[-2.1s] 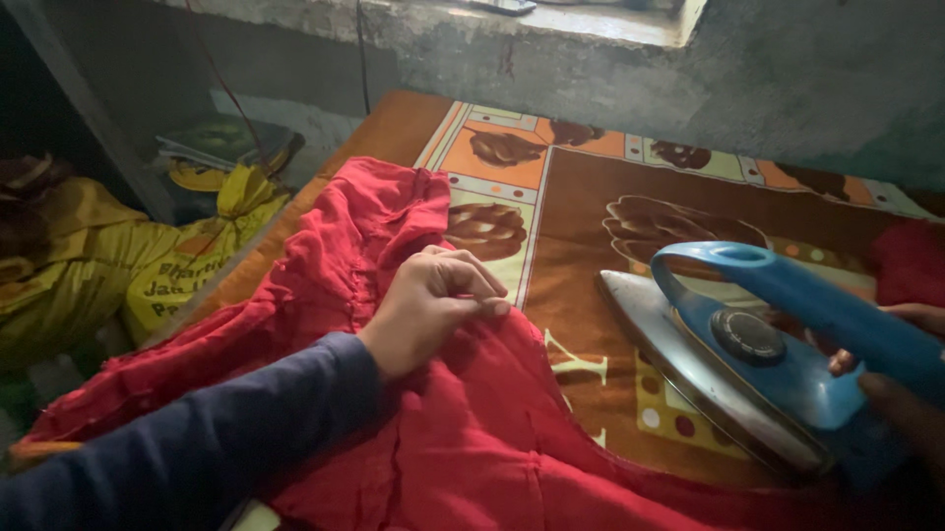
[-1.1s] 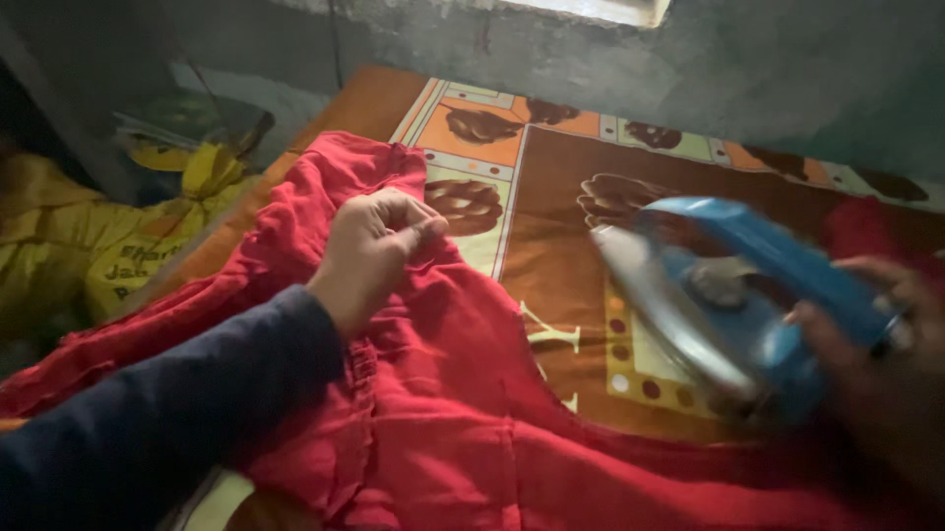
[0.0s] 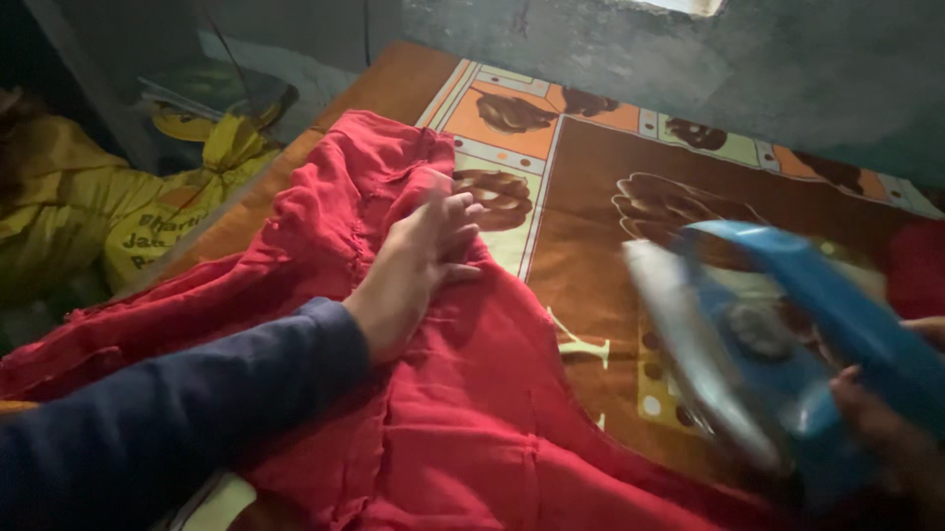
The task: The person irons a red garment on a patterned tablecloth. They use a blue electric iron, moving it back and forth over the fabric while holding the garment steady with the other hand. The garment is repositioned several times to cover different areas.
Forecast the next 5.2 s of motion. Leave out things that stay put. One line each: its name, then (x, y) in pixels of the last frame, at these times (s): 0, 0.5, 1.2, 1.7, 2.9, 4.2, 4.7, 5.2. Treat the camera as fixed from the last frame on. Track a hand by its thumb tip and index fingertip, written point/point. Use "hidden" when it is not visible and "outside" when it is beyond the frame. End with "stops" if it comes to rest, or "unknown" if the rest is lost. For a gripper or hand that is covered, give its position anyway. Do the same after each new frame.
blue electric iron: (768, 351) (832, 315) (820, 321) (864, 294) (782, 315) (722, 334) (677, 303) (725, 278)
left hand: (435, 191)/(479, 202) (494, 246)/(488, 267) (486, 239)/(490, 263) (486, 239)/(491, 262) (482, 232)/(494, 252) (442, 193)/(485, 228) (375, 148)/(427, 174) (399, 156)/(433, 174)
right hand: (846, 368)/(862, 328) (881, 341)/(917, 290) (901, 346)/(911, 327) (913, 313)/(929, 311) (872, 323)/(916, 297) (815, 366)/(847, 315) (747, 329)/(776, 275) (798, 294)/(830, 263)

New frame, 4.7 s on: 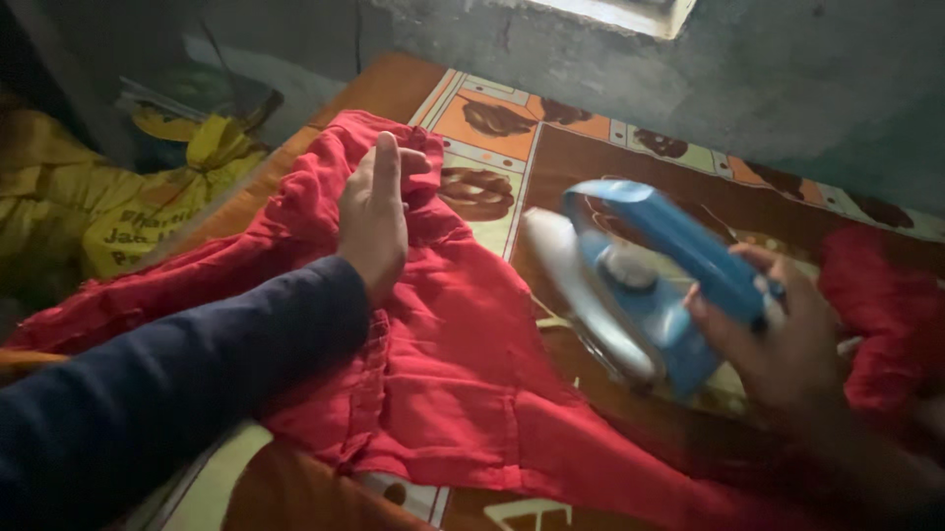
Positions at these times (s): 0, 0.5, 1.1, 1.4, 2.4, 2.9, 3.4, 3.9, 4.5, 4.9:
blue electric iron: (642, 283) (682, 262) (724, 247) (731, 250) (721, 258) (677, 282) (691, 268) (680, 298) (668, 308) (716, 291)
left hand: (382, 139)/(424, 168) (402, 148)/(428, 169) (412, 154)/(434, 177) (418, 154)/(429, 188) (433, 167)/(402, 143) (440, 189)/(402, 144) (443, 194)/(409, 150) (446, 196)/(412, 155) (452, 205)/(420, 161) (454, 204)/(421, 162)
right hand: (700, 302)/(724, 258) (742, 273)/(767, 247) (760, 255)/(799, 241) (767, 255)/(809, 248) (771, 273)/(798, 255) (745, 288)/(764, 257) (764, 269)/(786, 254) (780, 287)/(771, 293) (769, 302)/(752, 301) (793, 294)/(781, 298)

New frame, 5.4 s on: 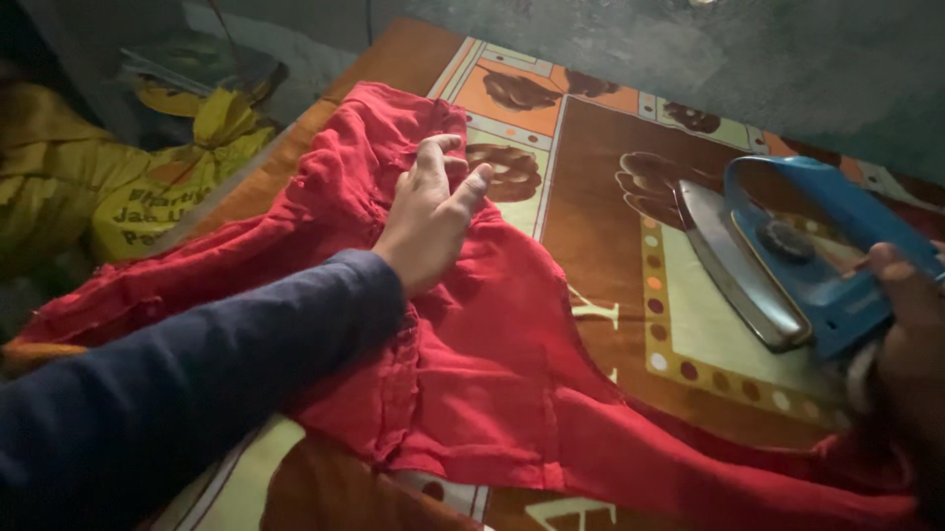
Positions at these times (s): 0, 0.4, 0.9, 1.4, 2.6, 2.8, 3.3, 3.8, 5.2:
blue electric iron: (794, 255) (704, 300) (775, 279) (800, 262) (792, 256) (751, 285) (809, 262) (782, 260) (785, 261)
right hand: (879, 258)/(869, 266) (829, 295)/(805, 282) (862, 283)/(859, 279) (888, 259)/(881, 262) (879, 263)/(860, 273) (851, 284)/(820, 292) (890, 259)/(871, 278) (875, 265)/(853, 272) (885, 263)/(886, 257)

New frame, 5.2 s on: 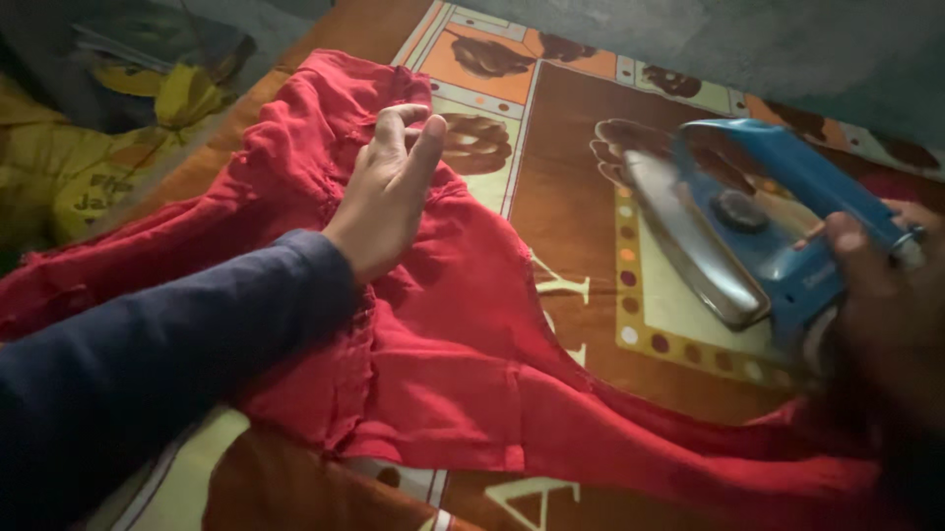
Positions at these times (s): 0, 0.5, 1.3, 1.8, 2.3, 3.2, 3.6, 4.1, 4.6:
blue electric iron: (753, 229) (652, 286) (704, 243) (658, 306) (691, 255) (665, 258) (725, 240) (759, 224) (727, 226)
right hand: (851, 227)/(854, 222) (772, 288)/(770, 264) (797, 237)/(790, 234) (787, 296)/(761, 254) (796, 276)/(789, 271) (767, 255)/(766, 238) (816, 252)/(811, 257) (834, 224)/(823, 247) (798, 243)/(809, 238)

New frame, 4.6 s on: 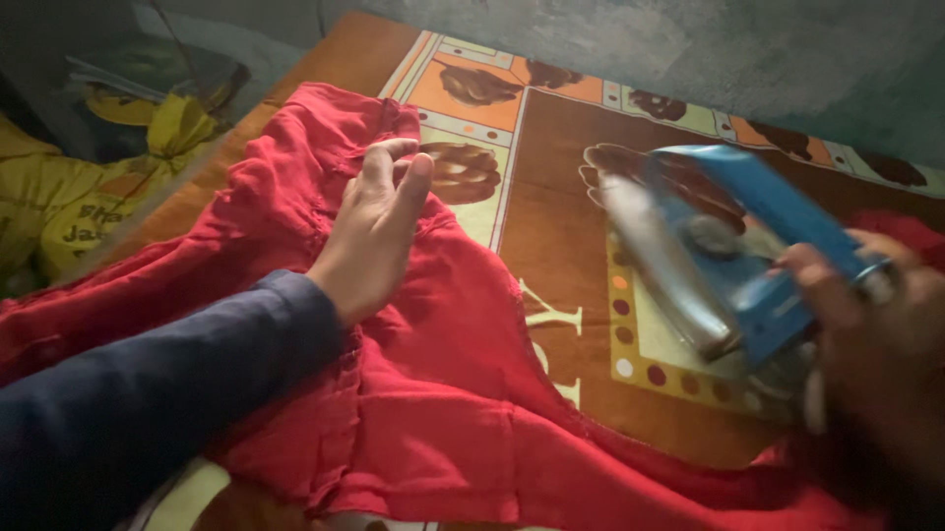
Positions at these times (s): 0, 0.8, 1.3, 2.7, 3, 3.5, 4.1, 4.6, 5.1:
blue electric iron: (723, 254) (765, 245) (704, 263) (755, 248) (714, 278) (665, 266) (426, 298) (392, 332) (367, 258)
red garment: (413, 338) (413, 338) (413, 338) (413, 338) (389, 332) (392, 309) (399, 315) (361, 298) (405, 316)
left hand: (422, 166)/(407, 145) (423, 164)/(408, 144) (421, 163)/(408, 143) (426, 166)/(416, 145) (436, 219)/(456, 184) (314, 148)/(276, 125) (274, 146)/(242, 118) (272, 155)/(249, 119) (263, 151)/(261, 127)
right hand: (797, 272)/(807, 266) (826, 253)/(843, 246) (796, 278)/(789, 267) (834, 253)/(829, 261) (813, 282)/(800, 236) (675, 214)/(703, 197) (459, 239)/(462, 192) (411, 260)/(419, 205) (398, 201)/(390, 163)

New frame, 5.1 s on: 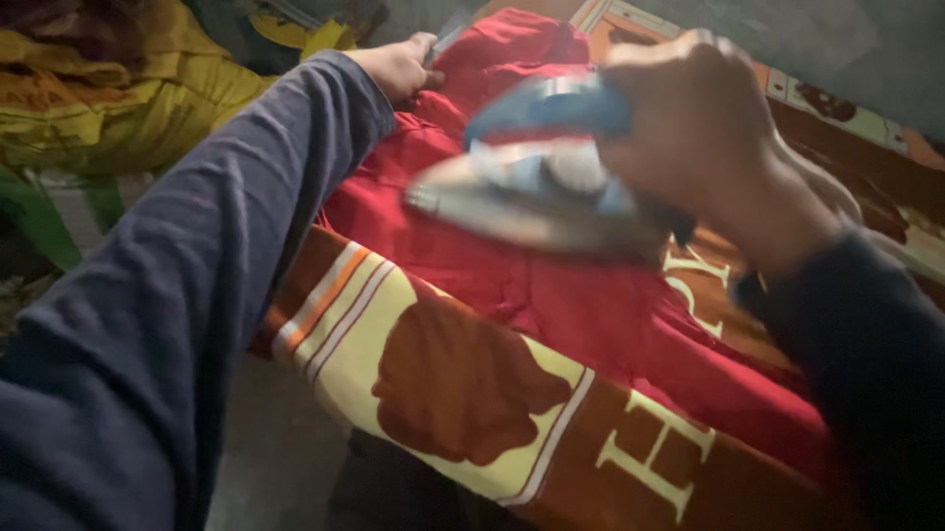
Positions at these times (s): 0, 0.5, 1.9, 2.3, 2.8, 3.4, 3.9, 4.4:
blue electric iron: (558, 177) (543, 119) (528, 206) (525, 119) (518, 132) (530, 132) (535, 187) (554, 245)
red garment: (532, 254) (525, 228) (526, 247) (533, 238) (536, 241) (547, 249) (554, 278) (513, 210)
left hand: (441, 79)/(440, 58) (427, 64)/(441, 55) (434, 63)/(453, 63) (439, 73)/(457, 55) (439, 85)/(451, 53) (442, 68)/(455, 62) stops
right hand: (604, 130)/(608, 93) (586, 77)/(585, 42) (575, 151)/(587, 118) (557, 68)/(565, 38) (557, 84)/(565, 54) (549, 98)/(579, 54) (573, 136)/(591, 99) (593, 195)/(600, 143)

